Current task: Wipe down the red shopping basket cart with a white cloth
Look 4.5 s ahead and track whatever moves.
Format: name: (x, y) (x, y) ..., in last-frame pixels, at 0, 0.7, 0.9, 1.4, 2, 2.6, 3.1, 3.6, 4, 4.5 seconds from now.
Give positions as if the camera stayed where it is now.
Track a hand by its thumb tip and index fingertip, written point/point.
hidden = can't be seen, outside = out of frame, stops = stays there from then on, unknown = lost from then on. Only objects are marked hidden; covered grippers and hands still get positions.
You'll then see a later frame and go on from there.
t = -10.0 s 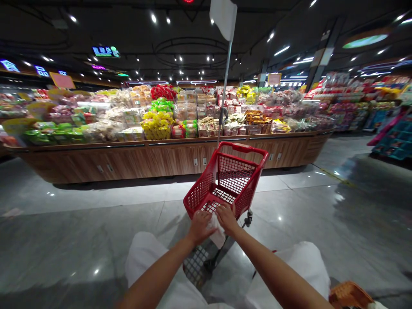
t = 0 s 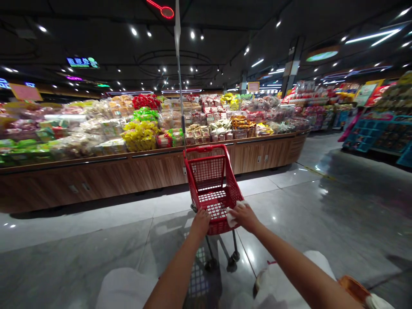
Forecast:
red shopping cart with flag: (212, 191) (213, 192) (214, 192) (213, 194) (208, 193) (206, 194) (203, 195) (213, 201) (219, 204) (217, 206)
white cloth: (234, 215) (235, 214) (229, 216) (238, 219) (233, 214) (227, 218) (226, 217) (252, 208) (207, 202) (239, 210)
left hand: (208, 221)/(211, 220) (207, 223)/(209, 221) (209, 221)/(212, 221) (215, 227)/(217, 225) (205, 218)/(212, 208) (199, 214)/(208, 202) (204, 219)/(212, 205) (174, 187)/(166, 174) (182, 193)/(175, 189) (183, 196)/(178, 191)
right hand: (232, 219)/(226, 212) (235, 219)/(229, 211) (221, 224)/(216, 216) (237, 223)/(231, 216) (231, 223)/(224, 217) (222, 224)/(223, 215) (224, 219)/(220, 211) (251, 212)/(245, 205) (201, 204)/(198, 195) (237, 211)/(232, 205)

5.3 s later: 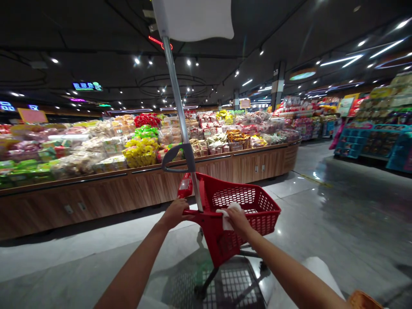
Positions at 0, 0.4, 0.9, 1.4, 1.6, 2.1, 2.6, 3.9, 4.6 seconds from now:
red shopping cart with flag: (229, 215) (231, 213) (220, 201) (212, 201) (210, 205) (205, 207) stops
white cloth: (230, 215) (217, 209) (231, 206) (217, 198) (233, 199) (213, 195) (215, 192) (228, 190) (235, 188)
left hand: (195, 217)/(190, 212) (200, 213)/(193, 212) (221, 203)/(217, 200) (202, 199)/(198, 190) (201, 203)/(199, 196) (196, 202)/(195, 208) (192, 202)/(191, 209) (192, 203)/(190, 210) (195, 203)/(194, 210)
right hand: (226, 217)/(220, 210) (213, 213)/(208, 204) (229, 205)/(224, 197) (212, 202)/(208, 195) (228, 199)/(225, 194) (204, 201)/(204, 194) (204, 201)/(202, 193) (220, 194)/(215, 189) (223, 194)/(218, 189)

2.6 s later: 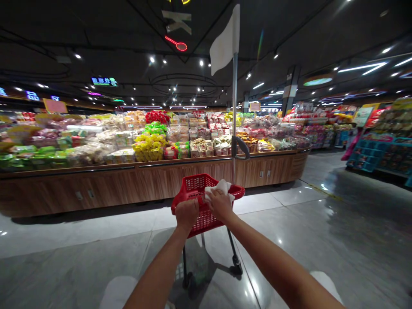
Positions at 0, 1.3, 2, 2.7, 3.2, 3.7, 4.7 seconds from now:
white cloth: (219, 191) (232, 191) (239, 190) (232, 190) (236, 188) (241, 189) (235, 187)
left hand: (196, 199)/(194, 206) (195, 200)/(193, 207) (198, 201)/(197, 207) (202, 201)/(202, 206) (203, 201)/(202, 206) (206, 202)/(206, 206) (210, 201)/(208, 204)
right hand: (208, 199)/(206, 192) (223, 195)/(219, 189) (226, 195)/(222, 189) (218, 196)/(217, 189) (227, 192)/(223, 188) (229, 194)/(226, 187) (229, 193)/(223, 188)

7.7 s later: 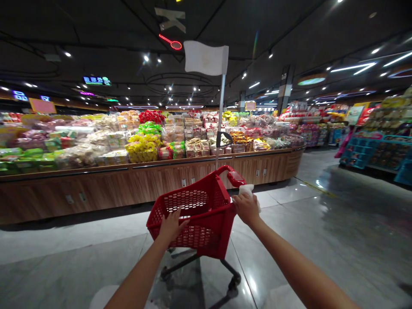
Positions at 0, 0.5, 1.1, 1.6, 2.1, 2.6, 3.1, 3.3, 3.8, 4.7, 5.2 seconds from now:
red shopping cart with flag: (196, 216) (197, 222) (207, 220) (207, 221) (206, 221) (205, 219) (208, 220) (208, 221) (210, 220) stops
white cloth: (248, 194) (222, 209) (207, 224) (235, 208) (238, 208) (240, 204) (224, 219) (229, 215) (223, 215) (230, 216) (213, 225)
left hand: (188, 220)/(184, 210) (186, 240)/(184, 225) (198, 249)/(196, 227) (200, 247)/(197, 225) (196, 249)/(196, 227) (179, 241)/(181, 226) (182, 243)/(182, 230) (182, 241)/(183, 230) (181, 243)/(183, 236) unknown
right hand: (234, 200)/(231, 199) (221, 217)/(213, 213) (205, 226)/(204, 226) (230, 214)/(227, 213) (237, 214)/(230, 209) (230, 216)/(224, 209) (221, 222)/(216, 215) (230, 218)/(227, 211) (208, 229)/(200, 226) (220, 225)/(216, 221) (197, 235)/(194, 228)

